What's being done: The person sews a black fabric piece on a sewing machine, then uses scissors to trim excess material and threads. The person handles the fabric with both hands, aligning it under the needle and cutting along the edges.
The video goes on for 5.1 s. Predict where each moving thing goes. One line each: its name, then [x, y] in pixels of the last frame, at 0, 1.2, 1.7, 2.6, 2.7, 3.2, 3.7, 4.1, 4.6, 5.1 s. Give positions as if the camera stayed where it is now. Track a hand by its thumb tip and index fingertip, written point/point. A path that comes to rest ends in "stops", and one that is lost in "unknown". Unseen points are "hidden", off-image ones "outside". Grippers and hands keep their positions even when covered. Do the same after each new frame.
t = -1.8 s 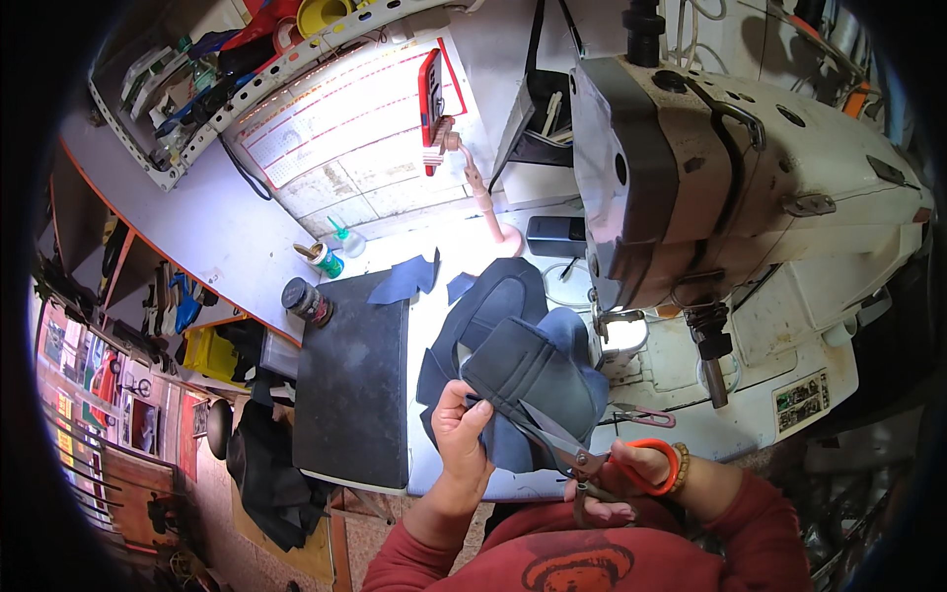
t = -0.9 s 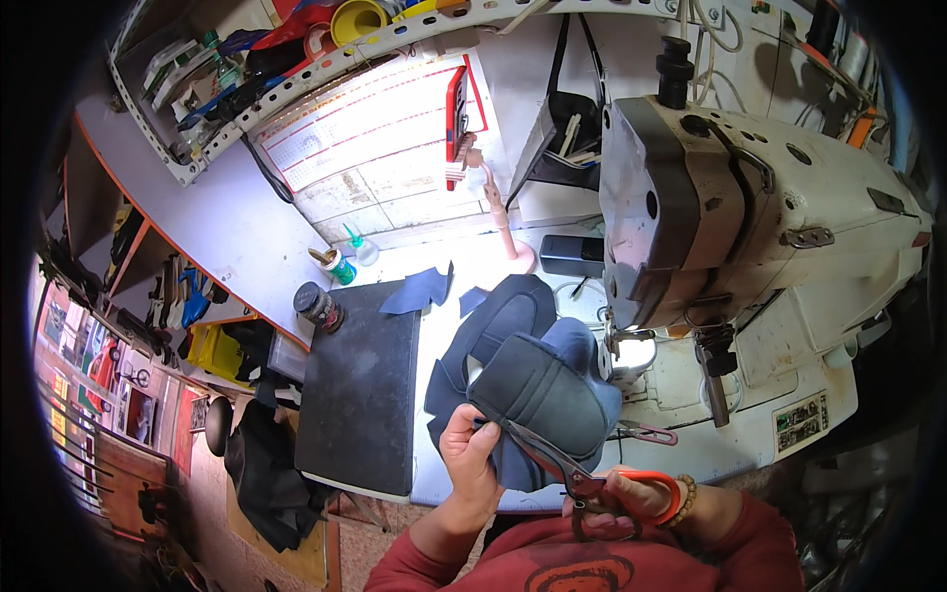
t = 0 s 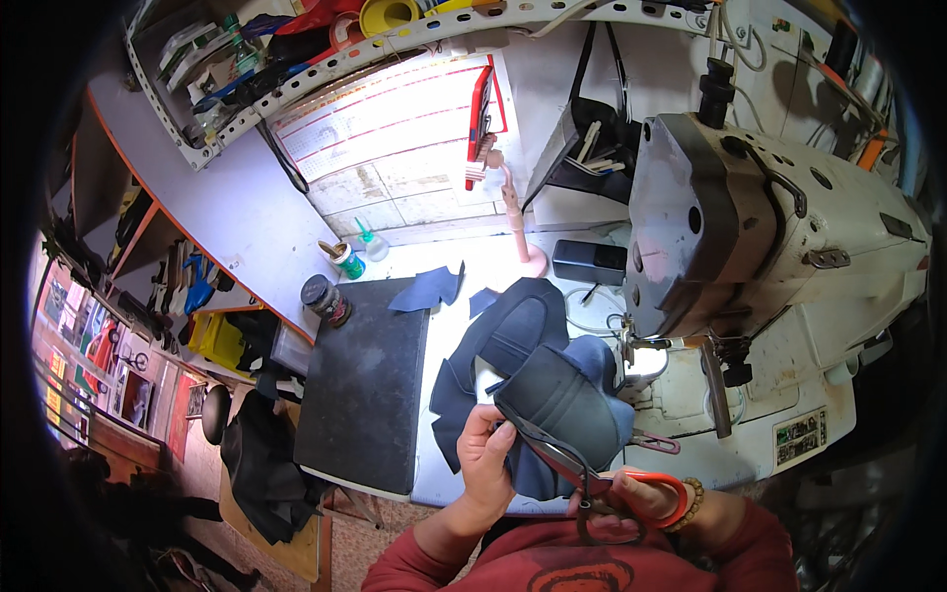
orange-handled scissors: [586, 477] [586, 481] [583, 480] [588, 485] [590, 485] [586, 484] [582, 482] [575, 481] [604, 449] [583, 426]
black fabric shoe upper: [562, 407] [545, 418] [556, 414] [557, 415] [555, 413] [550, 416] [555, 421] [522, 401] [523, 416] [538, 430]
left hand: [506, 423]/[513, 414] [500, 433]/[515, 417] [501, 412]/[519, 405] [496, 428]/[514, 422] [498, 427]/[513, 422] [503, 433]/[517, 432] [506, 436]/[518, 437] [499, 427]/[504, 427] [511, 412]/[515, 418] [495, 451]/[481, 422]
right hand: [618, 472]/[571, 513] [619, 482]/[574, 517] [617, 475]/[566, 513] [616, 486]/[564, 516] [614, 490]/[565, 511] [615, 482]/[558, 505] [606, 486]/[554, 506] [575, 516]/[566, 492] [599, 492]/[595, 464] [549, 458]/[566, 417]

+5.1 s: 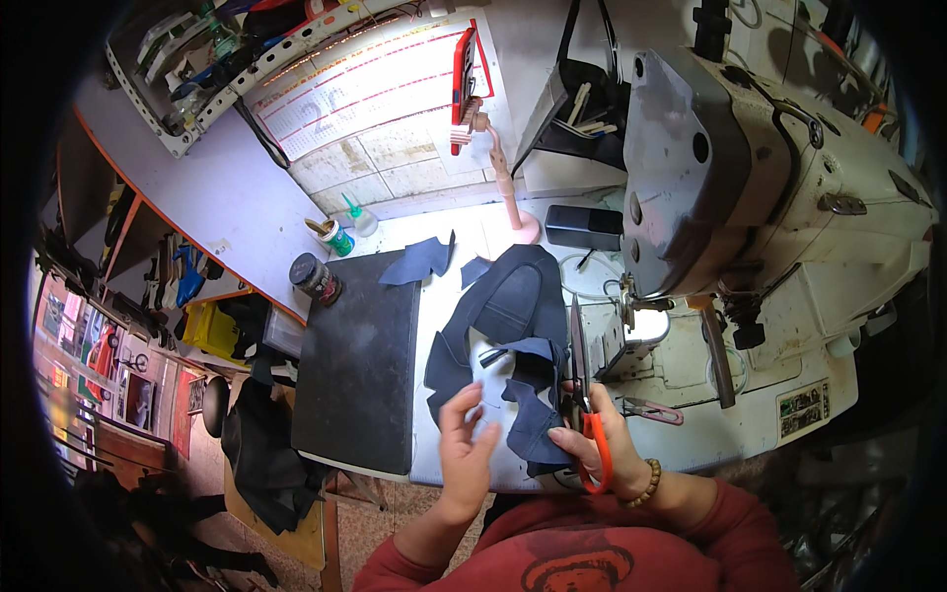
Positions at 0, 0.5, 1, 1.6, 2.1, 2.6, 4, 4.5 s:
orange-handled scissors: [583, 397] [571, 403] [584, 427] [591, 424] [573, 428] [601, 424] [650, 462] [644, 462]
black fabric shoe upper: [536, 403] [536, 400] [532, 392] [532, 392] [509, 400] [519, 430] [530, 447] [535, 436]
left hand: [492, 426]/[477, 396] [530, 439]/[524, 431] [488, 399]/[495, 407] [489, 404]/[493, 402] [471, 435]/[457, 416] [518, 487]/[533, 477] [416, 453]/[415, 460] [526, 478]/[530, 481]
right hand: [549, 432]/[565, 388] [541, 440]/[555, 388] [585, 451]/[593, 410] [591, 451]/[599, 420] [562, 462]/[569, 430] [587, 460]/[594, 436] [640, 490]/[650, 456] [638, 496]/[648, 463]

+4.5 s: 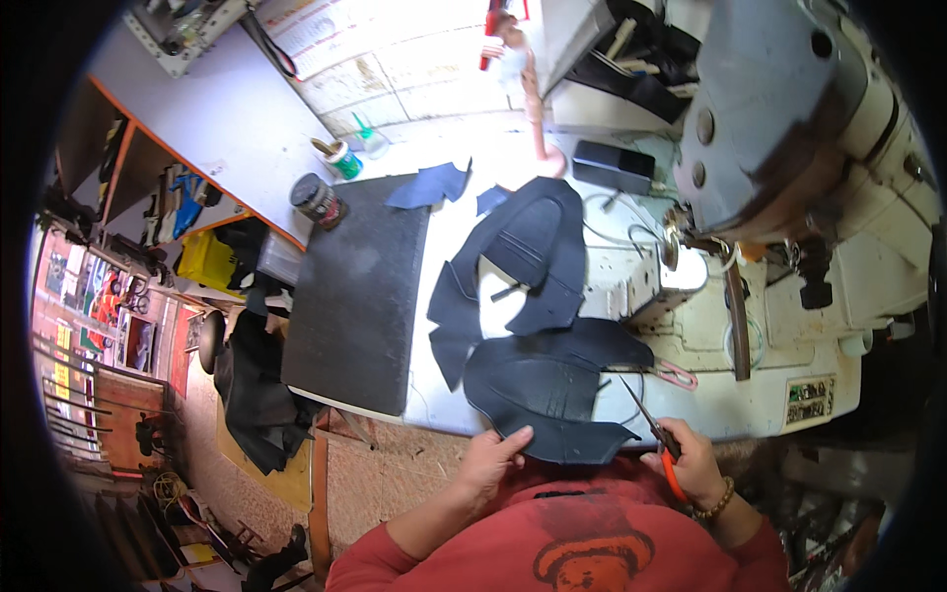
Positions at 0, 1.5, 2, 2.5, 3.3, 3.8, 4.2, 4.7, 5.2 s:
orange-handled scissors: [654, 426] [658, 423] [657, 431] [654, 425] [653, 434] [684, 435] [684, 417] [653, 418] [656, 409]
black fabric shoe upper: [542, 385] [376, 237] stops
left hand: [528, 430]/[531, 433] [518, 297]/[516, 296] [530, 246]/[534, 234] [506, 334]/[508, 319] [513, 477]/[491, 437] [640, 410]/[646, 362] [464, 476]/[452, 448] [466, 474]/[443, 447] [501, 317]/[460, 273]
right hand: [643, 462]/[657, 428] [641, 456]/[660, 422] [640, 461]/[660, 427] [638, 457]/[657, 424] [636, 470]/[656, 434] [662, 469]/[683, 434] [665, 449]/[681, 418] [638, 454]/[654, 419] [639, 439]/[643, 407]

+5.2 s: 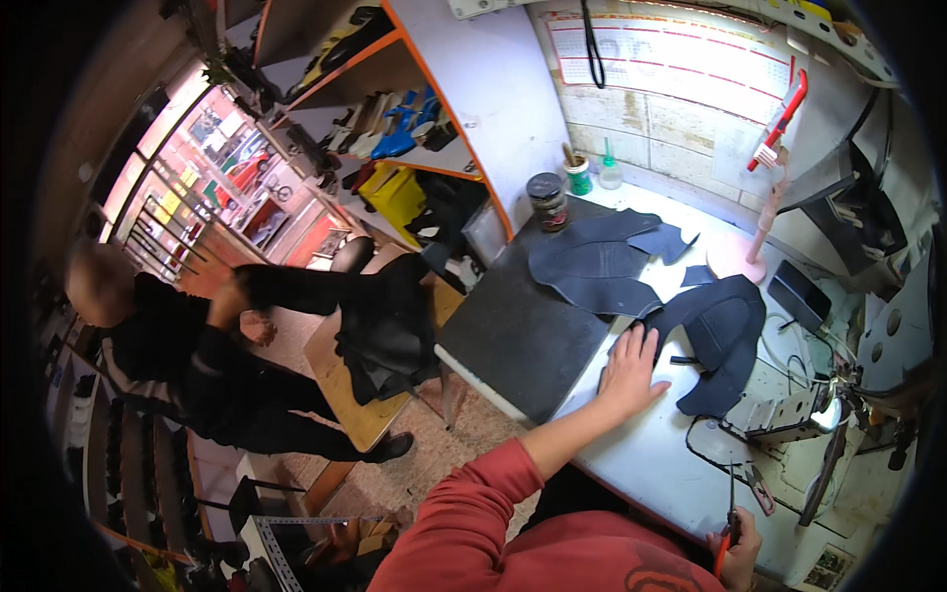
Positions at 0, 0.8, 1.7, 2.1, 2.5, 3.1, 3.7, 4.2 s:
orange-handled scissors: [731, 518] [716, 510] [743, 523] [762, 510] [769, 510] [785, 487] [783, 488] [797, 468]
black fabric shoe upper: [713, 329] [712, 331] [686, 352] [683, 352] [683, 352] [683, 352] [685, 351] [672, 357]
left hand: [663, 383]/[651, 329] [635, 355]/[644, 345] [644, 359]/[644, 331] [587, 359]/[601, 338] [576, 386]/[598, 359] [563, 454]/[563, 418] [578, 416]/[584, 383] [553, 379]/[549, 355]
right hand: [707, 536]/[721, 513] [695, 532]/[723, 505] [725, 540]/[753, 519] [748, 540]/[777, 510] [756, 537]/[785, 509] [772, 513]/[802, 486] [772, 516]/[801, 487] [768, 523]/[802, 498]

